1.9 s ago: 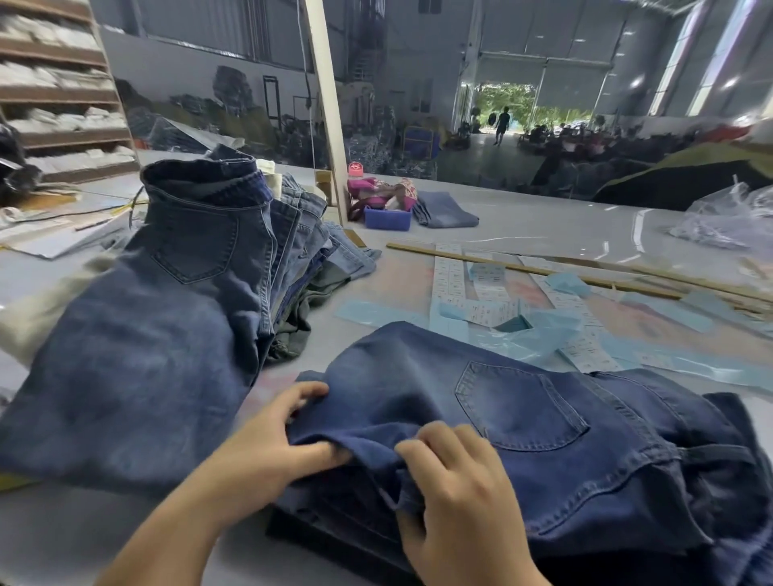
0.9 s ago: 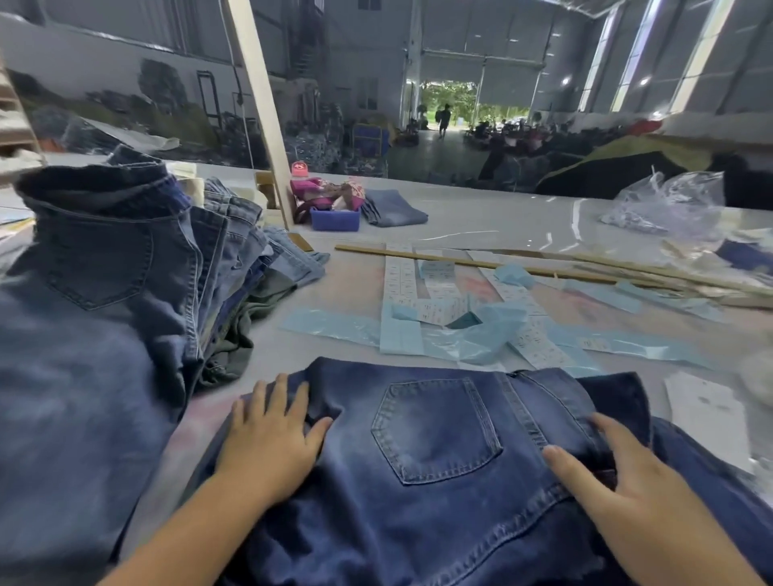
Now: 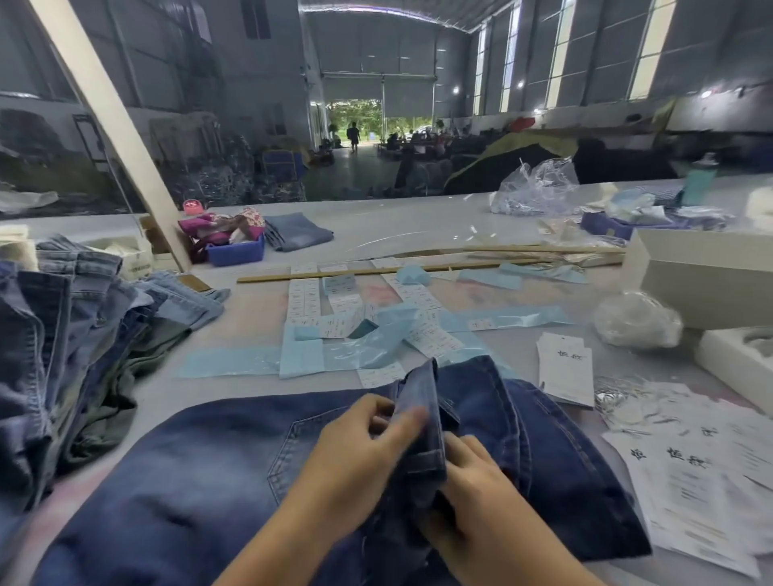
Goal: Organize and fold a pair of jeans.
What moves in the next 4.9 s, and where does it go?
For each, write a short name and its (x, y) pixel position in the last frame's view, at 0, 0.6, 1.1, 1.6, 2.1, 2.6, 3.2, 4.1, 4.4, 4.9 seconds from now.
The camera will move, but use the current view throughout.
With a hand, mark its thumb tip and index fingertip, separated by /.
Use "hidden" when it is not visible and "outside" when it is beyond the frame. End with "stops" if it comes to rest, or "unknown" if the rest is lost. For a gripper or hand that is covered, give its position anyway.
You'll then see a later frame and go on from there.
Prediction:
dark blue jeans: (290, 489) (284, 491) (266, 486) (292, 483) (307, 460) (304, 467) (290, 477) (294, 481) (295, 469) (312, 398)
left hand: (417, 405)/(411, 421) (353, 469)/(368, 471) (322, 436)/(339, 411) (389, 482)/(403, 473) (428, 425)/(426, 428) (419, 428)/(419, 425) (388, 422)/(371, 361) (391, 425)/(393, 431) (389, 416)/(398, 425) (463, 362)/(467, 335)
right hand: (413, 507)/(385, 465) (498, 454)/(490, 423) (537, 464)/(526, 451) (425, 435)/(446, 425) (493, 400)/(495, 341) (420, 465)/(432, 432) (429, 389)/(424, 401) (432, 391)/(420, 387) (432, 393)/(420, 388) (469, 386)/(465, 384)

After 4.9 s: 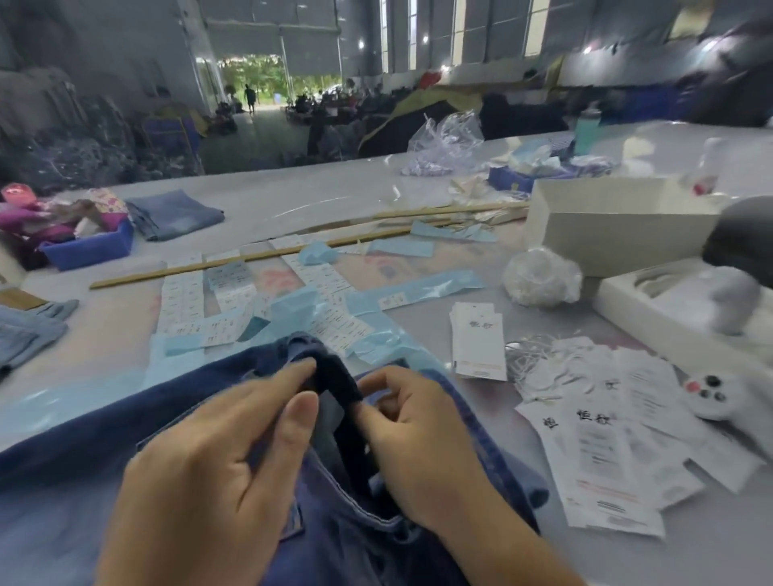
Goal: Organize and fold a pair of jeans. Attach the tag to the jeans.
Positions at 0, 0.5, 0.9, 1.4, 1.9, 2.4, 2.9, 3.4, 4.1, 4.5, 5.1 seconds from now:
dark blue jeans: (121, 471) (225, 498) (212, 500) (352, 393) stops
blue backing strip of stickers: (338, 320) (338, 320) (338, 320) (338, 320) (338, 320) (334, 314) (344, 317) (346, 339) (338, 329) stops
small white size sticker: hidden hidden hidden hidden (360, 329) (359, 329) (354, 324) (313, 285) (501, 288) (483, 338) (481, 347)
left hand: (306, 403)/(322, 353) (364, 425)/(354, 380) (403, 453)/(383, 393) (343, 326)/(341, 327) (330, 333)/(328, 318) (357, 330)/(357, 323) (357, 320)/(350, 323) (299, 288)/(305, 293) (485, 290)/(489, 274) (463, 323)/(456, 337) (466, 334)/(461, 343)
right hand: (351, 404)/(345, 403) (373, 512)/(337, 443) (384, 529)/(415, 511) (361, 256)/(350, 256) (369, 342)/(372, 325) (365, 339)/(360, 341) (364, 331)/(360, 298) (375, 334)/(368, 307) (504, 299)/(524, 284) (497, 340)/(506, 321) (493, 348)/(499, 335)

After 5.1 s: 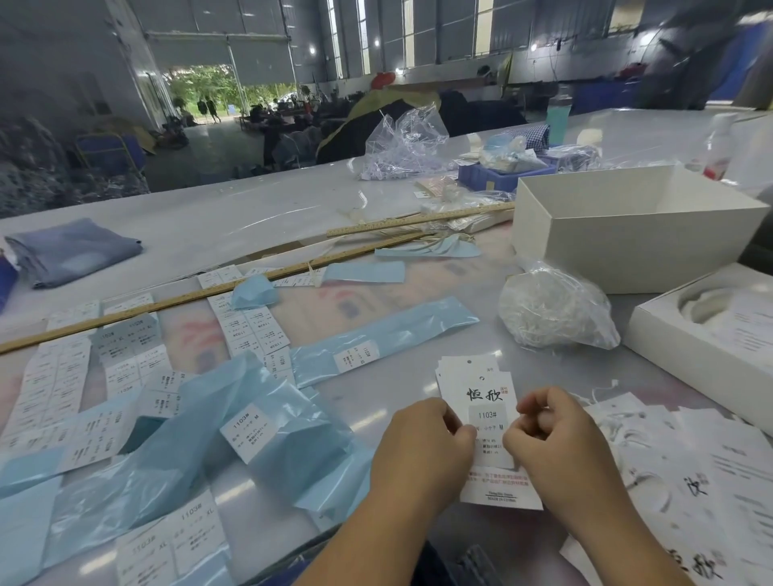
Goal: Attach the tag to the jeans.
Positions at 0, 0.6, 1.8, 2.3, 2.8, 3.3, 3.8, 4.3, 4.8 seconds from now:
white paper hang tag: (489, 437) (482, 429) (490, 439) (489, 441) (483, 433) (488, 424) (494, 444) (481, 413) (483, 449)
white tag string: hidden hidden (546, 419) (542, 414) (536, 414) (537, 402) (516, 401) (529, 408) (498, 426)
left hand: (466, 418)/(461, 433) (467, 425)/(459, 437) (465, 416)/(450, 436) (461, 417)/(452, 443) (460, 400)/(454, 417) (461, 388)/(470, 395) (475, 414)/(499, 420) (463, 385)/(473, 409) (475, 409)/(485, 438)
right hand: (510, 438)/(518, 420) (486, 445)/(478, 420) (566, 452)/(550, 457) (530, 427)/(511, 423) (548, 402)/(553, 414) (556, 380)/(548, 389) (535, 378)/(532, 387) (576, 392)/(569, 402) (474, 427)/(450, 397)

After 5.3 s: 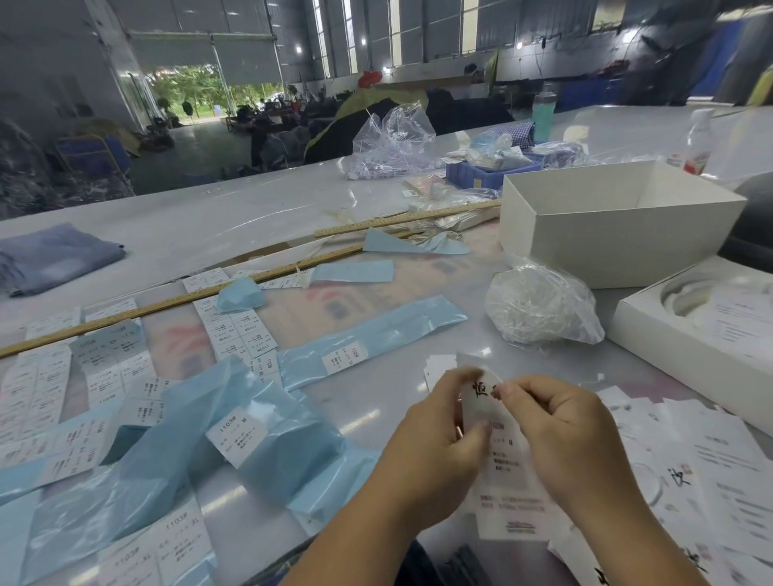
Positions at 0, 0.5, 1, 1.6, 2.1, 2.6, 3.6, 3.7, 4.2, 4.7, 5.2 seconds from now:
small white size sticker: (504, 451) (491, 473) (484, 479) (479, 480) (479, 482) (479, 482) (471, 484) (471, 484) (469, 483) (470, 485) hidden
white paper hang tag: (505, 457) (492, 471) (486, 483) (481, 483) (482, 485) (481, 485) (470, 486) (467, 486) (465, 485) (466, 487) (508, 501)
white tag string: (498, 393) (516, 396) (487, 391) (490, 393) (489, 394) (490, 400) (487, 396) (495, 401) (505, 405) (505, 405) (516, 410)
left hand: (490, 424)/(500, 370) (476, 439)/(507, 403) (478, 425)/(488, 411) (468, 424)/(490, 392) (467, 426)/(489, 398) (469, 430)/(495, 411) (468, 430)/(492, 416) (467, 430)/(491, 418) (467, 432)/(493, 413) (468, 435)/(494, 417) (475, 399)/(508, 418)
right hand: (502, 380)/(494, 413) (512, 395)/(500, 405) (492, 387)/(480, 411) (489, 389)/(508, 438) (493, 394)/(510, 437) (487, 408)/(510, 447) (491, 392)/(479, 410) (494, 394)/(488, 419) (506, 404)/(509, 431) (515, 400)/(513, 429) (501, 400)/(504, 430)

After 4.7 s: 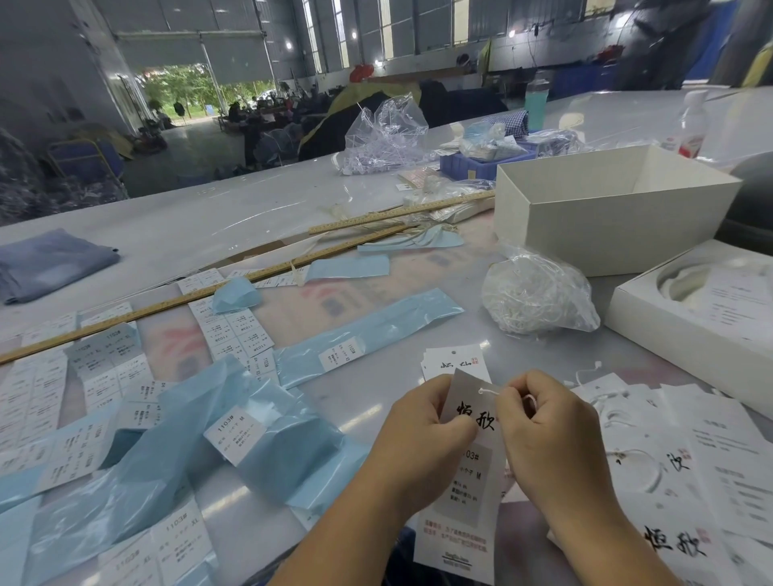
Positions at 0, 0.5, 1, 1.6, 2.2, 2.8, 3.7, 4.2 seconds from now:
dark blue jeans: (402, 559) (402, 559) (402, 559) (402, 559) (402, 559) (402, 559) hidden outside
white paper hang tag: (464, 478) (506, 492) (491, 486) (479, 505) (470, 479) (530, 551) hidden hidden
white tag string: (501, 395) (512, 400) (473, 393) (481, 409) (452, 391) (397, 433) hidden outside
left hand: (464, 426)/(491, 408) (470, 391)/(505, 408) (469, 397)/(475, 407) (461, 408)/(463, 420) (414, 379)/(426, 393) (336, 342)/(350, 381) unknown
right hand: (511, 390)/(510, 419) (497, 391)/(501, 420) (470, 394)/(472, 427) (460, 401)/(473, 431) (470, 396)/(473, 421) (539, 444)/(505, 484) unknown

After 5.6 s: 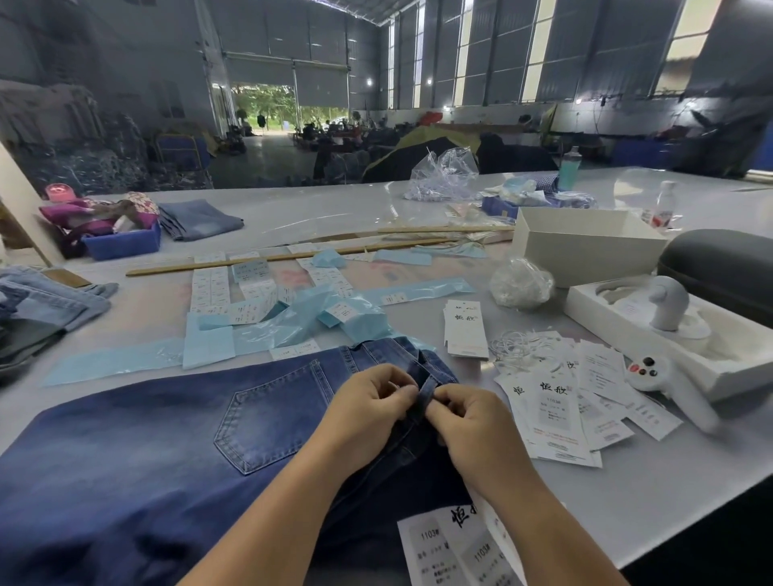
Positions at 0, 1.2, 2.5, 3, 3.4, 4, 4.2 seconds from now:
small white size sticker: hidden (511, 520) (493, 518) (492, 524) (494, 524) (500, 521) (502, 527)
white paper hang tag: (483, 550) (504, 509) (488, 505) (486, 510) stops
white tag string: (428, 399) (463, 407) (441, 410) (444, 417) (445, 422) (441, 432) (445, 427)
left hand: (414, 388)/(421, 397) (463, 389)/(464, 396) (439, 394)/(447, 393) (444, 401)/(446, 380) (442, 408)/(446, 389) (452, 426)/(442, 405) (446, 414)/(441, 404)
right hand: (425, 402)/(424, 423) (469, 393)/(477, 394) (460, 402)/(464, 392) (453, 407)/(472, 376) (447, 412)/(468, 383) (435, 427)/(455, 409) (437, 415)/(453, 409)

